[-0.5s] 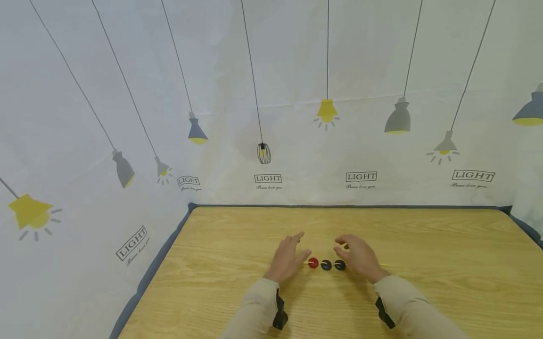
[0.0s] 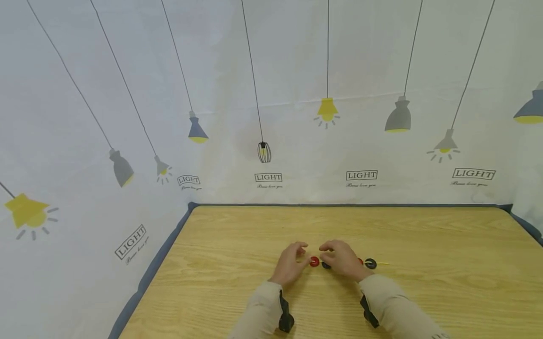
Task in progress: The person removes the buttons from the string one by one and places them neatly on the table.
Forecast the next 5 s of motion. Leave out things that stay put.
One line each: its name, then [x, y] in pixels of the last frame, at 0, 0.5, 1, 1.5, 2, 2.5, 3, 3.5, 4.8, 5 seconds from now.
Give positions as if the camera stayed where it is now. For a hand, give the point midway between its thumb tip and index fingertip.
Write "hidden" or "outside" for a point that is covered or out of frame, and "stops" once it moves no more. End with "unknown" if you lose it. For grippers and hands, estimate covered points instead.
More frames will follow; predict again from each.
yellow string: [321, 263] [307, 260] [307, 260] [307, 261] [307, 260] [308, 260] [310, 255] [314, 250] stops
right hand: [319, 248] [316, 254] [315, 256] [316, 259] [317, 259] [314, 256] [316, 251] stops

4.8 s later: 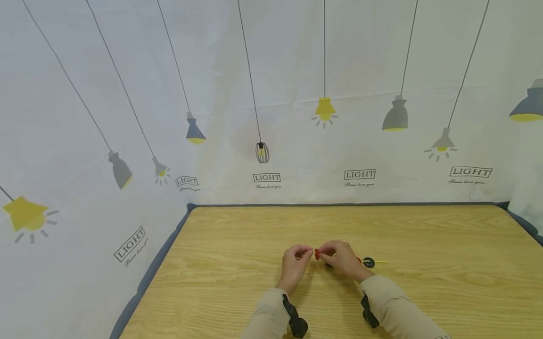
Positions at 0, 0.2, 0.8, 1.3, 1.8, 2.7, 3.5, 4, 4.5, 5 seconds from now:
red button: [317, 253] [318, 252] [318, 251] [318, 250] [317, 251] [296, 248] [286, 253] stops
yellow string: [315, 250] [315, 250] [315, 248] [321, 249] [319, 250] [325, 255] stops
left hand: [311, 246] [311, 246] [316, 246] [317, 247] [317, 247] [297, 244] [289, 249] stops

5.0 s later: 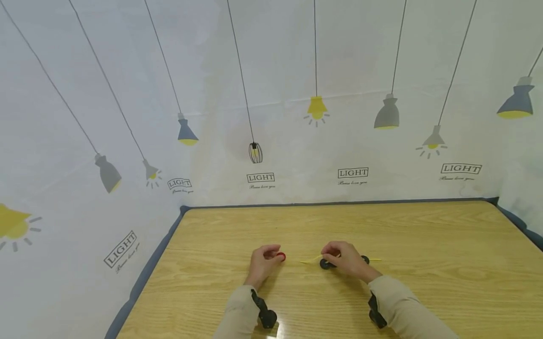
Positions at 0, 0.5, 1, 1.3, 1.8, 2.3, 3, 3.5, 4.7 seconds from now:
left hand: [282, 247] [301, 246] [313, 251] stops

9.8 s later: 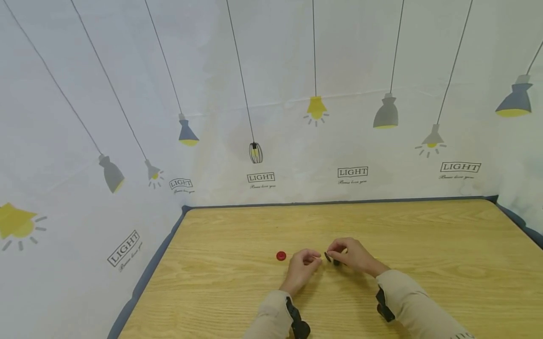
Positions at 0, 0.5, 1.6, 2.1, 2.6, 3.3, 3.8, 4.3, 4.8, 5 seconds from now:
black button: [327, 256] [328, 255] [321, 253] [309, 247] [295, 247] [277, 251] [270, 253] stops
left hand: [319, 253] [323, 251] [321, 248] [311, 243] [298, 243] [280, 248] [273, 249] stops

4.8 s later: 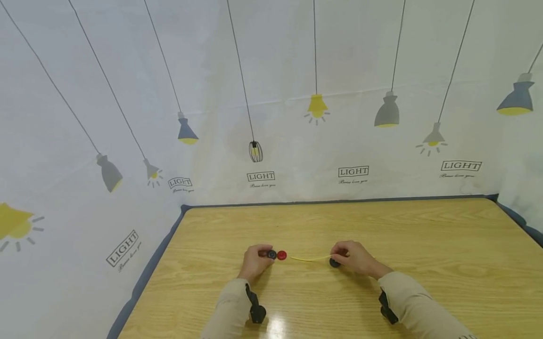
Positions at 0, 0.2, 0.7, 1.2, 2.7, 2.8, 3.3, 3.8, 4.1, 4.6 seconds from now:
yellow string: [316, 260] [316, 260] [316, 260] [316, 261] [327, 256] [327, 256] [324, 258] [325, 264] [325, 269] [324, 271]
left hand: [274, 250] [274, 250] [273, 249] [277, 247] [323, 252] [324, 251] [319, 250] [320, 252] [324, 255] [325, 254]

